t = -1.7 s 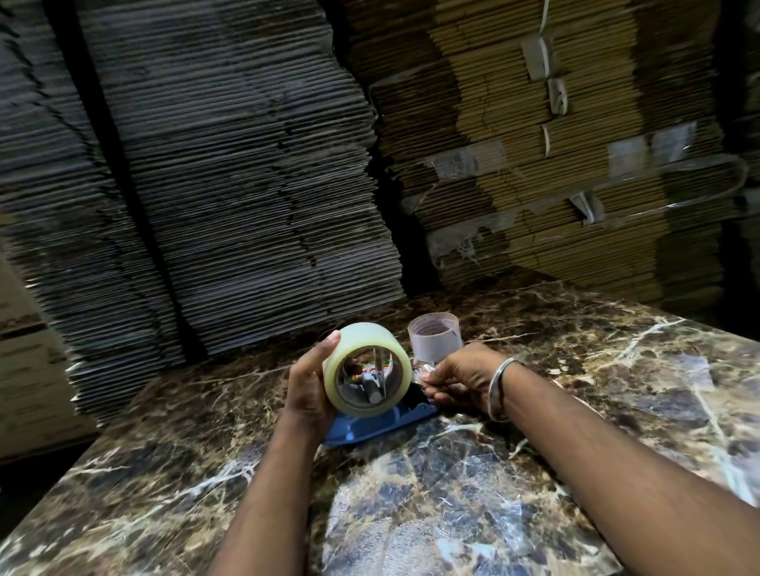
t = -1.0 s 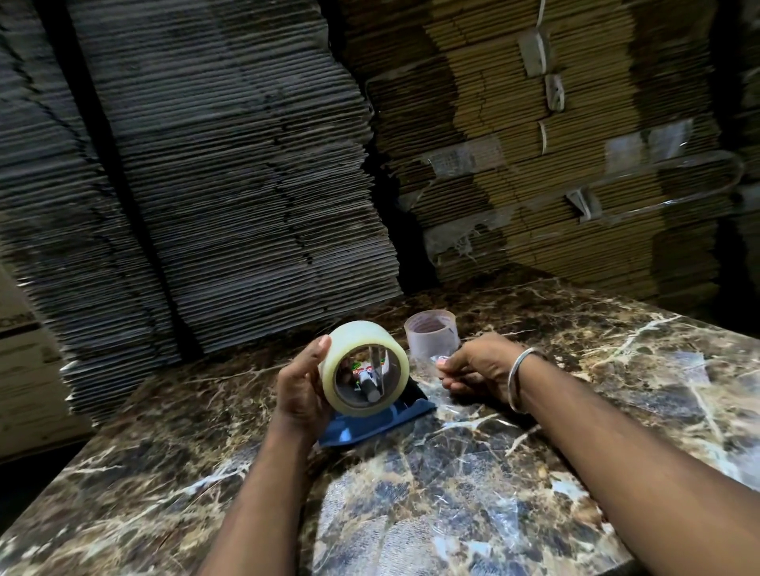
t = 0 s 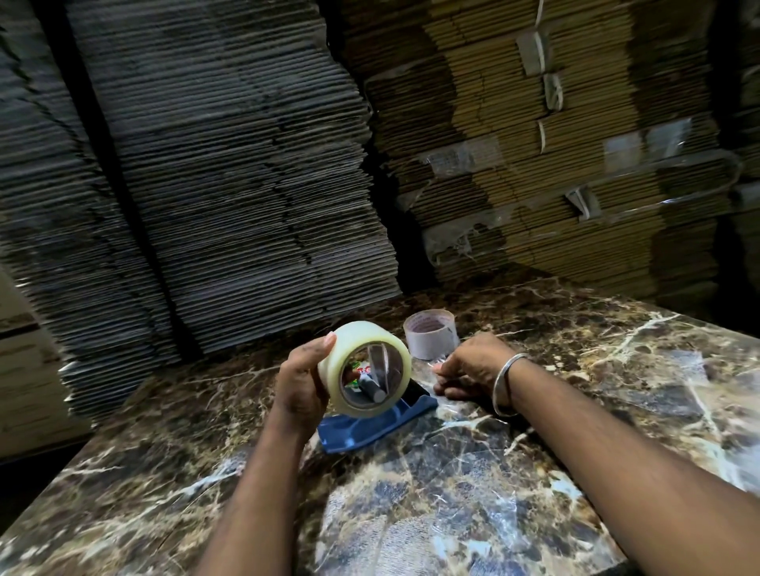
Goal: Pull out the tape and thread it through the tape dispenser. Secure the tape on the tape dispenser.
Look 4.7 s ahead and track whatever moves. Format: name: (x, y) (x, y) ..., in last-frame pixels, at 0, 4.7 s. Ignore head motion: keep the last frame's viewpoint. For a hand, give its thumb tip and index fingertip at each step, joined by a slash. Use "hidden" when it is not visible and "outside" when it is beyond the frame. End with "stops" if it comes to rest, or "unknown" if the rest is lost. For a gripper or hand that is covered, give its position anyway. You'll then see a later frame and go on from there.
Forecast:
clear packing tape roll: (365, 369) (300, 345)
blue tape dispenser: (375, 423) (355, 359)
left hand: (335, 338)/(358, 345) (254, 357)/(258, 349)
right hand: (440, 376)/(437, 376) (395, 328)/(401, 331)

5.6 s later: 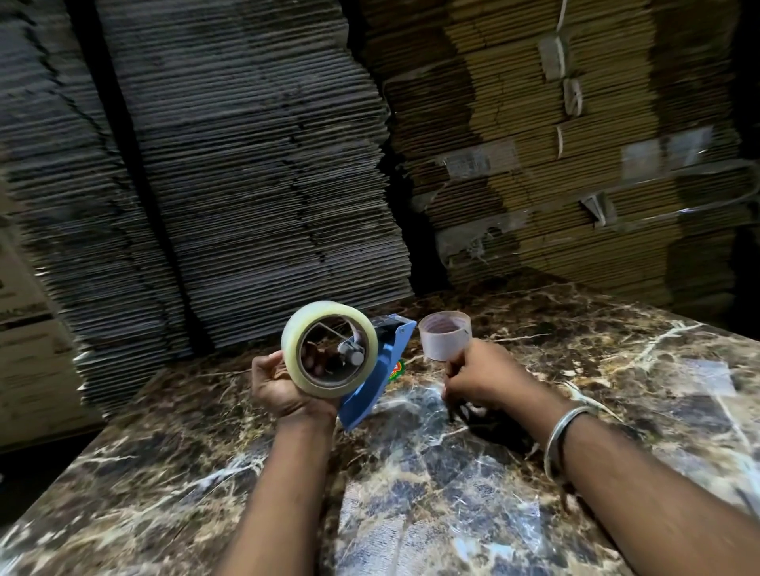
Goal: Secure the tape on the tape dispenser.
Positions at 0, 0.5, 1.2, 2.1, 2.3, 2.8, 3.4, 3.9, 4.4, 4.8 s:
clear packing tape roll: (330, 349) (337, 350) (365, 353) (395, 356) (395, 359) (397, 368) (400, 377) (396, 380) (358, 396) (357, 402)
blue tape dispenser: (379, 374) (382, 379) (395, 405) (408, 411) (406, 415) (407, 421) (405, 430) (405, 430) (399, 420) (401, 428)
left hand: (279, 349)/(289, 348) (287, 346)/(292, 346) (322, 337)/(334, 332) (388, 328)/(392, 353) (383, 337)/(393, 355) (393, 364)/(397, 377) (397, 421)/(390, 409) (390, 360)/(394, 382) (330, 371)/(359, 377) (324, 375)/(355, 375)
right hand: (449, 393)/(452, 390) (441, 388)/(466, 375) (411, 346)/(430, 362) (397, 354)/(406, 358) (396, 362)/(407, 366) (404, 392)/(399, 373) (421, 421)/(400, 393) (397, 393)/(398, 382) (443, 321)/(452, 360) (410, 350)/(415, 358)

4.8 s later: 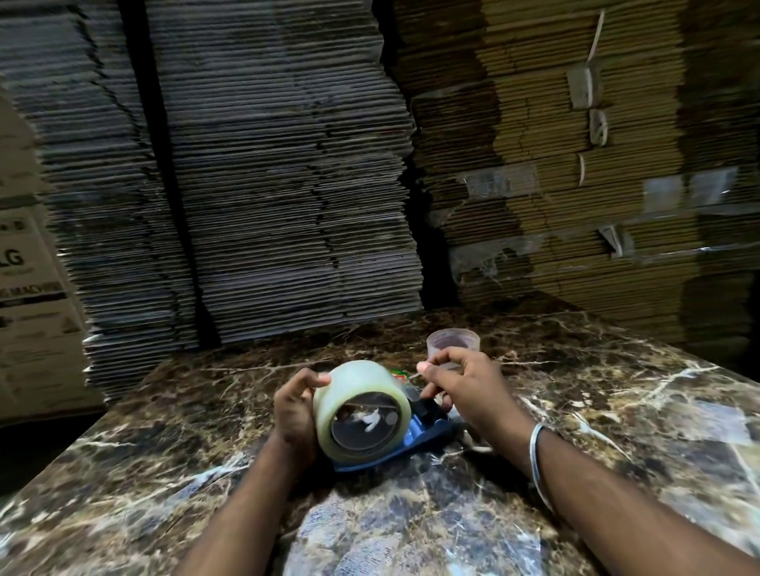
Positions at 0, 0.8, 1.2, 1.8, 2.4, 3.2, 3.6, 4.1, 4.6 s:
left hand: (332, 382)/(362, 385) (335, 369)/(354, 376) (354, 377)/(368, 377) (355, 365)/(374, 378) (340, 380)/(364, 382) (352, 362)/(374, 381) (342, 377)/(368, 392) (340, 378)/(365, 388) (308, 357)/(341, 376)
right hand: (419, 364)/(423, 373) (409, 398)/(412, 381) (419, 404)/(421, 386) (430, 402)/(425, 393) (424, 395)/(426, 395) (434, 401)/(442, 403) (433, 404)/(440, 405) (441, 405)/(440, 400) (444, 413)/(426, 385)

